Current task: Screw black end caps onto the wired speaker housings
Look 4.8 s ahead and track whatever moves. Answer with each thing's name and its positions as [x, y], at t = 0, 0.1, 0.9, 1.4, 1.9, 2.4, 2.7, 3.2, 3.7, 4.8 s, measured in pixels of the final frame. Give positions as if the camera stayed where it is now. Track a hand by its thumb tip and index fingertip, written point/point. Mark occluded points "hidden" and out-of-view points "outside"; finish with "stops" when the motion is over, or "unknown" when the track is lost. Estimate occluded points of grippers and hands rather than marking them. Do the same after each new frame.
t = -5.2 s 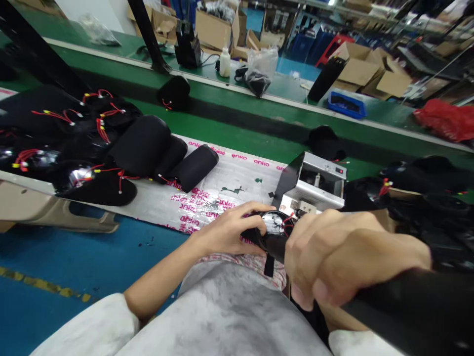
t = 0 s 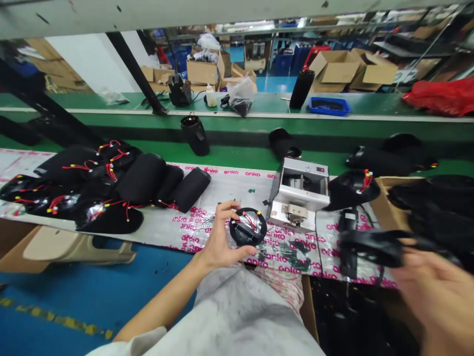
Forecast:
black round end cap with strap: hidden [320, 252] [294, 257] [297, 254] [292, 224] [288, 220] [284, 214] [294, 224] [297, 227] [280, 224]
left hand: [258, 249]/[240, 218] [251, 233]/[239, 225] [268, 221]/[266, 220] [267, 219]/[260, 221] [267, 218]/[263, 220] [272, 222]/[268, 227] [269, 221]/[266, 221] [276, 222]/[268, 220] [273, 221]/[267, 221] [268, 228]/[266, 225]

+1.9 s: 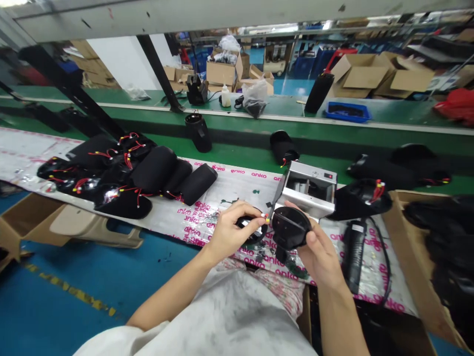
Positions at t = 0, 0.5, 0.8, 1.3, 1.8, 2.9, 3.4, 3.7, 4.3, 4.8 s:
black cylindrical wired speaker housing: [252, 226] [252, 225] [252, 224] [254, 226] [249, 227] [249, 231] [241, 230] [245, 229] [248, 232] [250, 232]
black round end cap with strap: [290, 227] [287, 222] [282, 216] [291, 227] [293, 230] [276, 224] [250, 230] [249, 227] [248, 231] [250, 231]
left hand: [265, 218]/[262, 220] [270, 223]/[266, 227] [267, 221]/[264, 221] [273, 223]/[266, 220] [270, 222]/[264, 221] [265, 228]/[263, 225] [239, 214]/[244, 212] [239, 213]/[254, 206] [233, 226]/[242, 216] [238, 248]/[246, 215]
right hand: [307, 229]/[289, 209] [303, 223]/[286, 209] [297, 216]/[282, 197] [303, 247]/[296, 200] [305, 250]/[298, 209] [283, 241]/[273, 204] [240, 255]/[249, 203] [231, 243]/[253, 206] [267, 236]/[264, 225] [267, 232]/[268, 222]

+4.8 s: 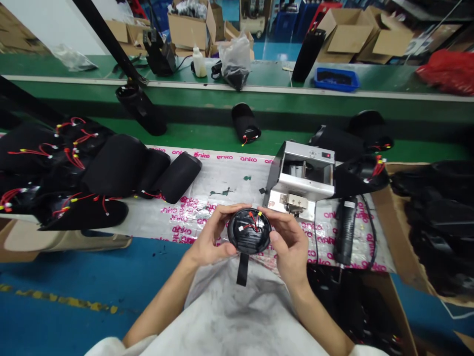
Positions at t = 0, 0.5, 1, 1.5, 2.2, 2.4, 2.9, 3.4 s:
left hand: [237, 254]/[242, 212] [250, 267]/[247, 206] [237, 220]/[247, 206] [239, 222]/[252, 211] [234, 222]/[241, 218] [236, 221]/[243, 217] [264, 208]/[266, 215] [265, 209]/[281, 228]
right hand: [267, 229]/[268, 216] [271, 224]/[264, 215] [263, 249]/[265, 213] [267, 250]/[267, 215] [273, 234]/[271, 221] [272, 234]/[270, 220] [279, 232]/[277, 228] [340, 220]/[357, 220]

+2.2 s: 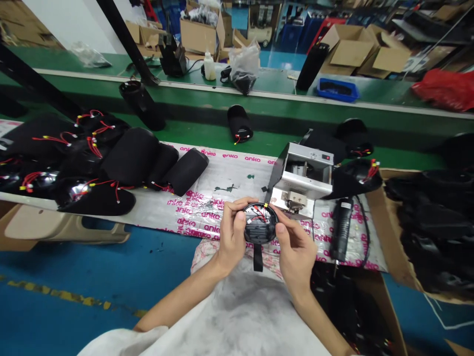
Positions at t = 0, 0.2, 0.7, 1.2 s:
left hand: [241, 211]/[247, 209] [242, 210]/[248, 208] [269, 199]/[270, 208] [269, 200]/[283, 219]
right hand: [276, 224]/[274, 214] [274, 224]/[272, 213] [281, 222]/[278, 220] [336, 218]/[353, 219]

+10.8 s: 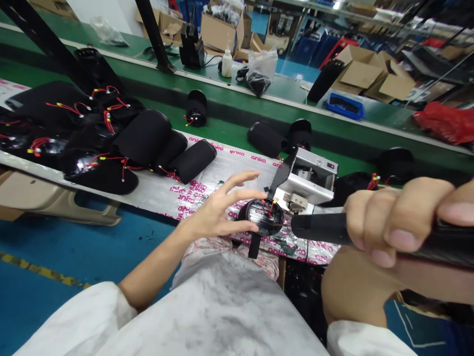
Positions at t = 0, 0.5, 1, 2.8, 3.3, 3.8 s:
black electric screwdriver: [396, 233] [358, 226] [333, 234] hidden [324, 232] [305, 235]
left hand: [260, 234]/[268, 204] [250, 230]/[256, 218] [254, 233]/[257, 221] stops
right hand: outside/[458, 213] [412, 227]/[352, 223] [351, 236]/[309, 265] unknown

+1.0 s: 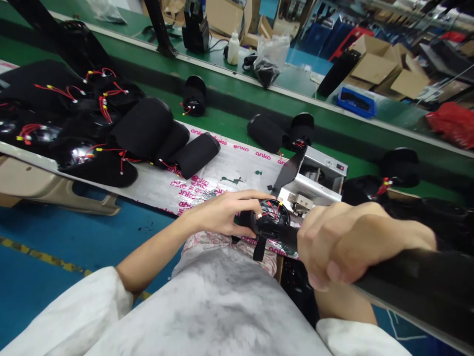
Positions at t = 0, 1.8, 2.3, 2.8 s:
black electric screwdriver: [370, 262] hidden [360, 260] [339, 264]

